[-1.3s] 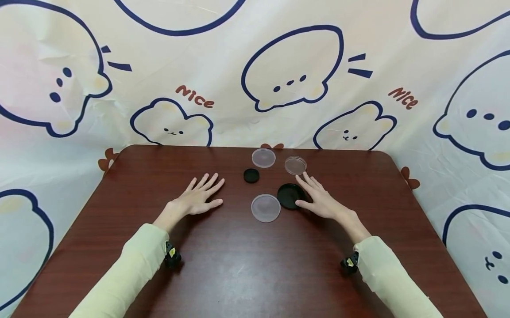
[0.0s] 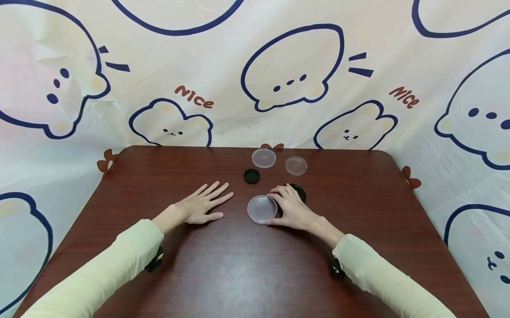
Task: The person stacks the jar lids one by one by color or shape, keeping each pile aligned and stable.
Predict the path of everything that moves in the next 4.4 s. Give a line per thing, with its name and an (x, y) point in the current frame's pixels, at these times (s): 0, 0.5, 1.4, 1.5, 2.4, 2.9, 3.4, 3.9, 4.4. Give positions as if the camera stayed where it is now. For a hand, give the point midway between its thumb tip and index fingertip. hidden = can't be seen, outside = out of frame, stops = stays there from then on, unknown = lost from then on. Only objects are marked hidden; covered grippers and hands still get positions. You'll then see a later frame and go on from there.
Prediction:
large frosted plastic lid: (262, 209) (251, 210) stops
right hand: (262, 209) (252, 209) (247, 207) (245, 207) (292, 164) (292, 165) (293, 164) (268, 158) (260, 157)

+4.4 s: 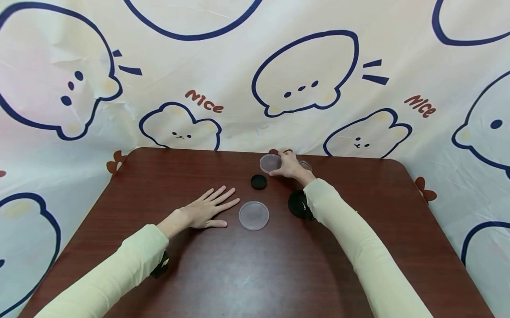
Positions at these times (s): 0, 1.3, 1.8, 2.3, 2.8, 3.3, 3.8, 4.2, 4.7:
medium frosted plastic lid: (271, 163) (273, 183) (261, 204) (256, 212) stops
right hand: (269, 162) (272, 182) (260, 203) (254, 211) (253, 212) (278, 183) (295, 168) stops

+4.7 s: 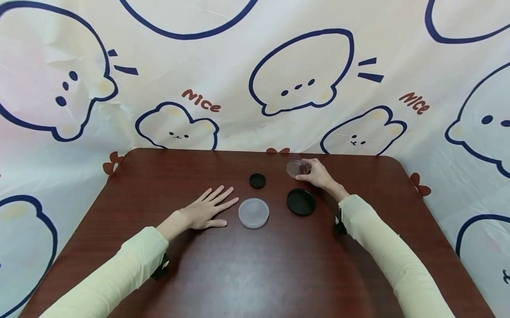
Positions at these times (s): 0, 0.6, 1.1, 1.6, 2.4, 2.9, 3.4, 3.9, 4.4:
clear plastic lid: (298, 169) (284, 179) (264, 200) (255, 211) stops
large black lid: (301, 202) (301, 202) (301, 202) (301, 202) (301, 202) (302, 200) (306, 198) (295, 214) (292, 216)
right hand: (294, 168) (281, 179) (260, 200) (251, 210) (251, 210) (292, 198) (300, 195) (288, 212) (285, 215)

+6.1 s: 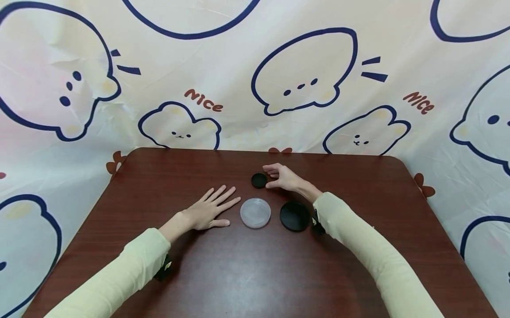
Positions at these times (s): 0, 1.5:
small black lid: (259, 180) (286, 201)
right hand: (260, 177) (279, 199)

